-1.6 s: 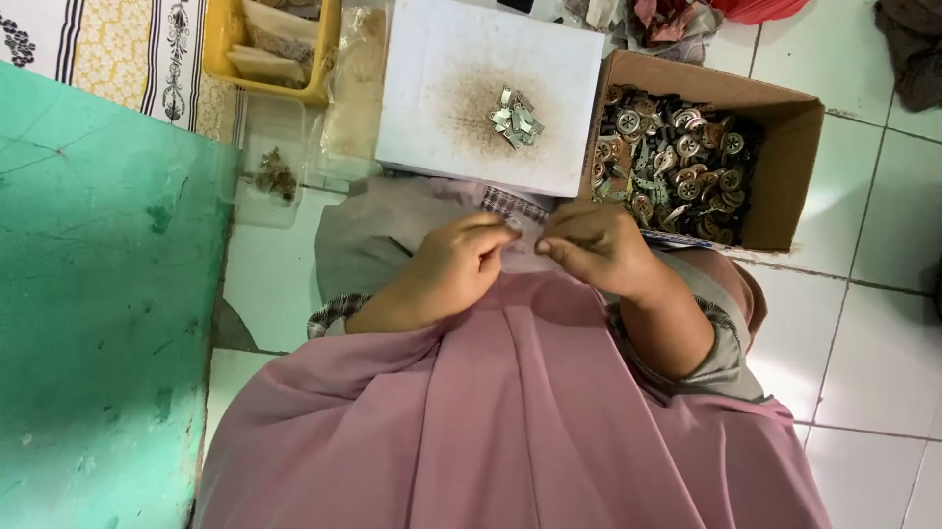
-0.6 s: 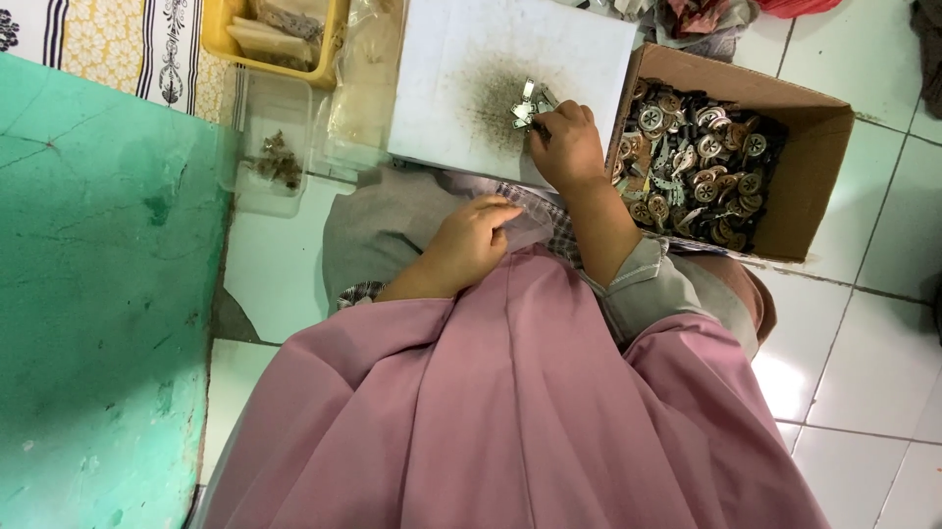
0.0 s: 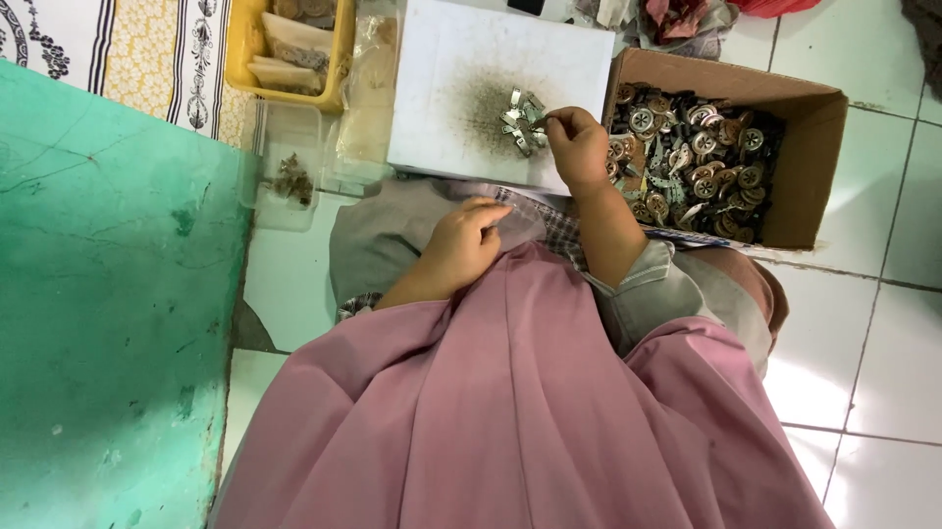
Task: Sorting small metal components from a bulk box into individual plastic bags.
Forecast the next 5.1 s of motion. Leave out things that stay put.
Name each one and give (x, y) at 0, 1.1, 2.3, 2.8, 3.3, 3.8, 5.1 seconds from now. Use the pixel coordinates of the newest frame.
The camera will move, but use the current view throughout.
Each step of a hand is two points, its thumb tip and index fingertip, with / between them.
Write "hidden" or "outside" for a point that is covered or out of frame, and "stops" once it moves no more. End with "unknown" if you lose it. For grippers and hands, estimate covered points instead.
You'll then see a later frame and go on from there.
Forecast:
clear plastic bag: (523, 225) (533, 212) (528, 222) (537, 220) (531, 230) (529, 243) (518, 241)
small silver metal clip: hidden hidden (541, 131) (550, 137) (542, 215) hidden hidden
left hand: (492, 234)/(510, 209) (497, 221)/(523, 198) (497, 232)/(519, 206) (504, 230)/(526, 207) (501, 228)/(527, 210) (514, 238)/(533, 218) (486, 245)/(505, 219)
right hand: (552, 125)/(547, 119) (600, 155)/(599, 146) (548, 140)/(552, 138) (556, 148)/(556, 130) (560, 215)/(549, 208) (551, 236)/(542, 230) (540, 142)/(544, 125)

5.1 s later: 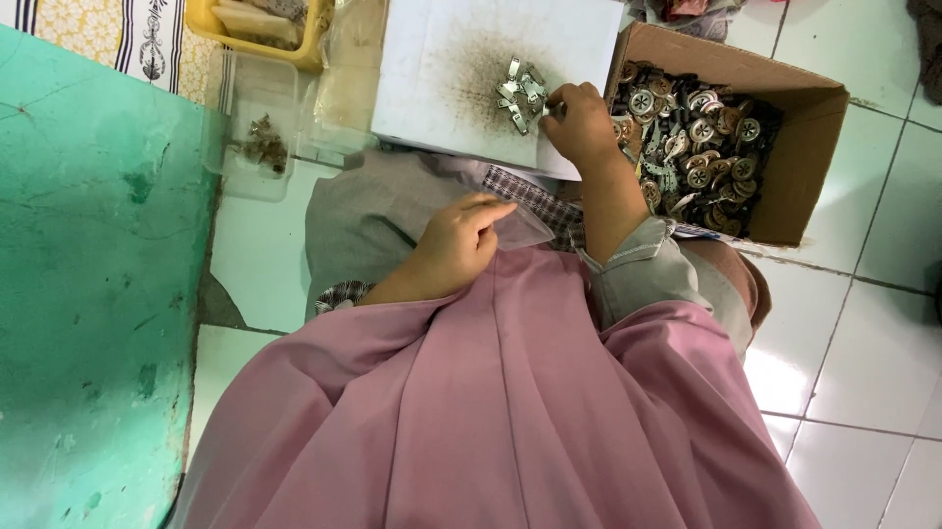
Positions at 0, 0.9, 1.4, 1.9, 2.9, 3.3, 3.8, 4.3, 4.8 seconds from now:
clear plastic bag: (524, 228) (523, 229) (521, 231) (513, 224) (515, 221) (519, 199) (534, 221) (512, 222) (523, 229)
left hand: (489, 231)/(511, 204) (509, 229)/(535, 208) (487, 234)/(515, 207) (481, 233)/(507, 205) (494, 220)/(526, 194) (479, 185)/(514, 164) (489, 207)/(524, 183) (476, 215)/(508, 192) (489, 221)/(520, 200)
right hand: (546, 122)/(552, 104) (538, 227)/(534, 218) (518, 139)/(518, 125) (512, 129)/(518, 120) (513, 238)/(516, 223) (602, 157)/(599, 143) (527, 100)/(544, 86) (530, 105)/(537, 102) (542, 96)/(541, 93)

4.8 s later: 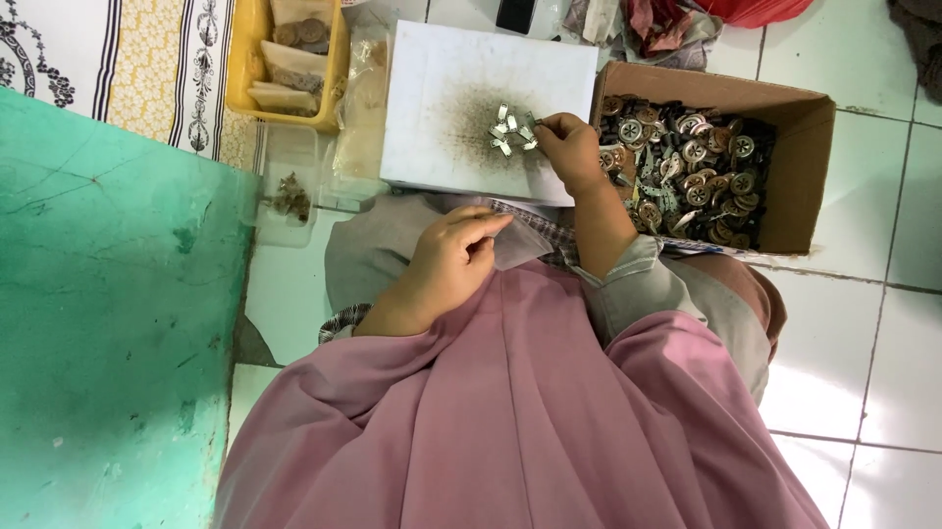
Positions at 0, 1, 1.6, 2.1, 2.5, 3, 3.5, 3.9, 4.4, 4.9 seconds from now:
clear plastic bag: (520, 244) (525, 239) (492, 233) (494, 232) (497, 223) (504, 223) (494, 215) (488, 217) (495, 217) (505, 224)
small silver metal clip: hidden (550, 158) (545, 146) (529, 146) (521, 157) hidden hidden hidden hidden hidden
small silver metal clip: hidden hidden hidden hidden (521, 130) (521, 130) (531, 127) (529, 128) (519, 153) hidden
left hand: (489, 240)/(513, 218) (490, 237)/(517, 208) (463, 235)/(481, 207) (465, 234)/(485, 206) (468, 225)/(488, 197) (482, 221)/(501, 198) (462, 217)/(478, 189) (460, 222)/(473, 193) (466, 218)/(484, 190) (472, 224)/(494, 197)
right hand: (538, 131)/(537, 129) (574, 174)/(573, 161) (547, 152)/(550, 143) (541, 153)/(541, 147) (535, 167)/(536, 159) (514, 203)/(510, 196) (534, 136)/(529, 123) (533, 139)/(532, 127) (523, 156)/(527, 140) (539, 162)/(536, 154)

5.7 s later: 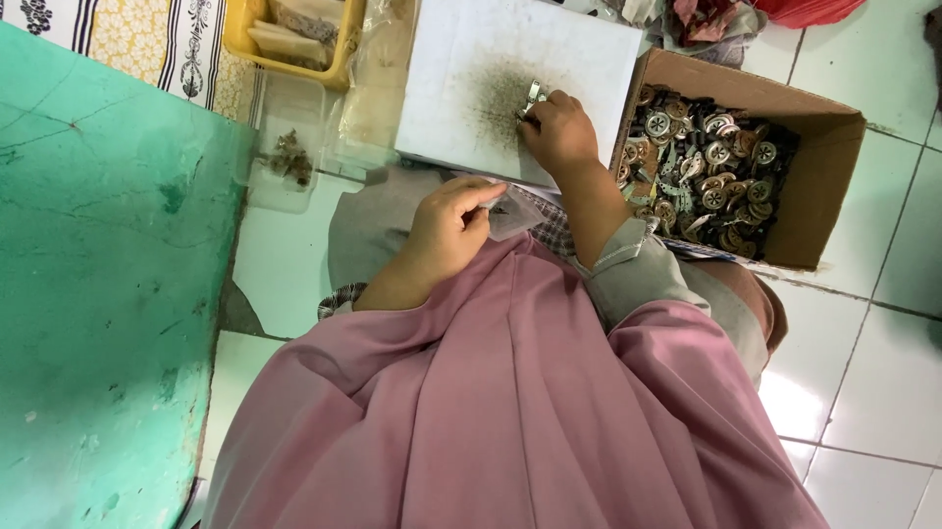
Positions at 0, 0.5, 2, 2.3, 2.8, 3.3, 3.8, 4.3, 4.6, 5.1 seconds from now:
small silver metal clip: hidden hidden hidden hidden (541, 104) (540, 130) hidden hidden hidden hidden
right hand: (527, 128)/(531, 118) (545, 109)/(543, 109) (547, 117)/(533, 95) (547, 114)/(539, 103) (555, 103)/(549, 92) (553, 129)/(543, 123) (521, 132)/(526, 117) (534, 128)/(536, 125) (538, 127)/(532, 119) (536, 131)/(534, 115)

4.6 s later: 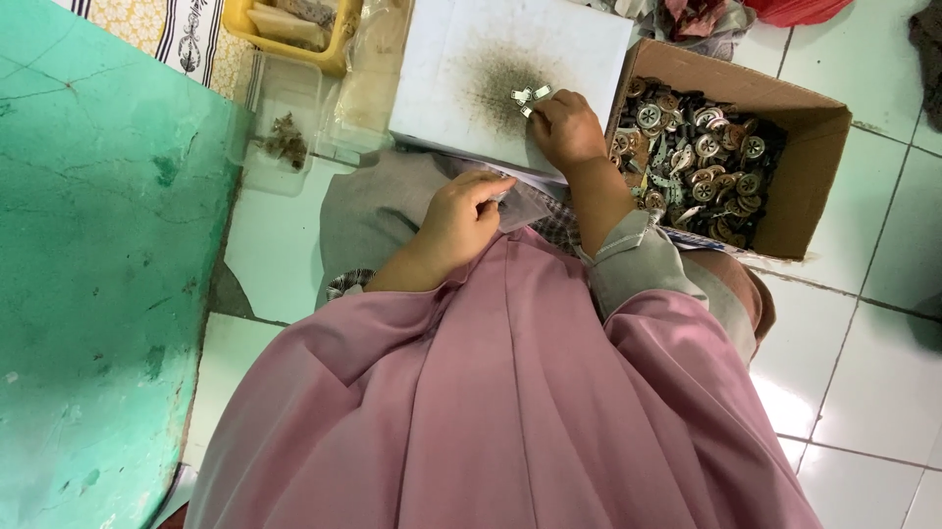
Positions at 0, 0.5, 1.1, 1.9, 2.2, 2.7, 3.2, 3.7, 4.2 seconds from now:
right hand: (540, 117)/(535, 109) (537, 121)/(535, 105) (536, 128)/(539, 116) (536, 120)/(542, 115) (528, 124)/(532, 109) (530, 123)/(530, 117) (514, 199)/(510, 190) (536, 103)/(540, 89) (537, 107)/(540, 96)

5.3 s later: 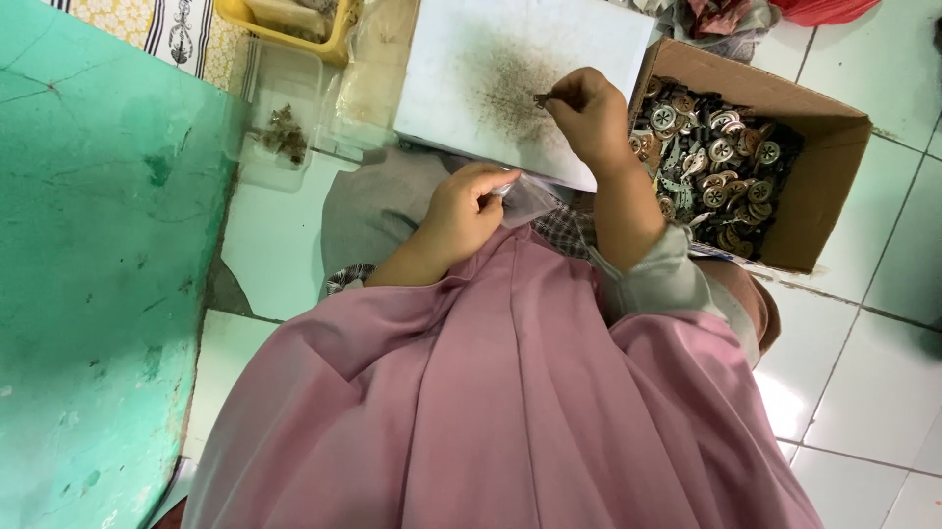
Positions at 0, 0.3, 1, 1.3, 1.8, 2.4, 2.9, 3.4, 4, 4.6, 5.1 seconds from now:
clear plastic bag: (530, 198) (528, 204) (556, 228) (594, 243) (610, 218) (617, 89) (576, 108) (553, 109) (553, 113) (551, 100) (556, 103)
small silver metal clip: (542, 98) (539, 196) hidden hidden hidden hidden hidden hidden hidden hidden hidden
left hand: (496, 203)/(516, 174) (508, 196)/(531, 174) (532, 235)/(537, 212) (548, 239)/(551, 239) (564, 196)/(573, 197) (569, 85)/(590, 78) (548, 142)/(551, 132) (552, 84)/(572, 45) (552, 98)/(568, 44) (560, 111)/(573, 46) (531, 145)/(550, 88)
right hand: (552, 105)/(555, 94) (553, 192)/(547, 191) (588, 243)/(592, 237) (646, 257)/(641, 255) (658, 206)/(666, 182) (645, 103)/(643, 107) (589, 148)/(590, 136) (568, 83)/(582, 42) (560, 86)/(579, 47) (563, 106)/(576, 62) (566, 101)/(581, 61)

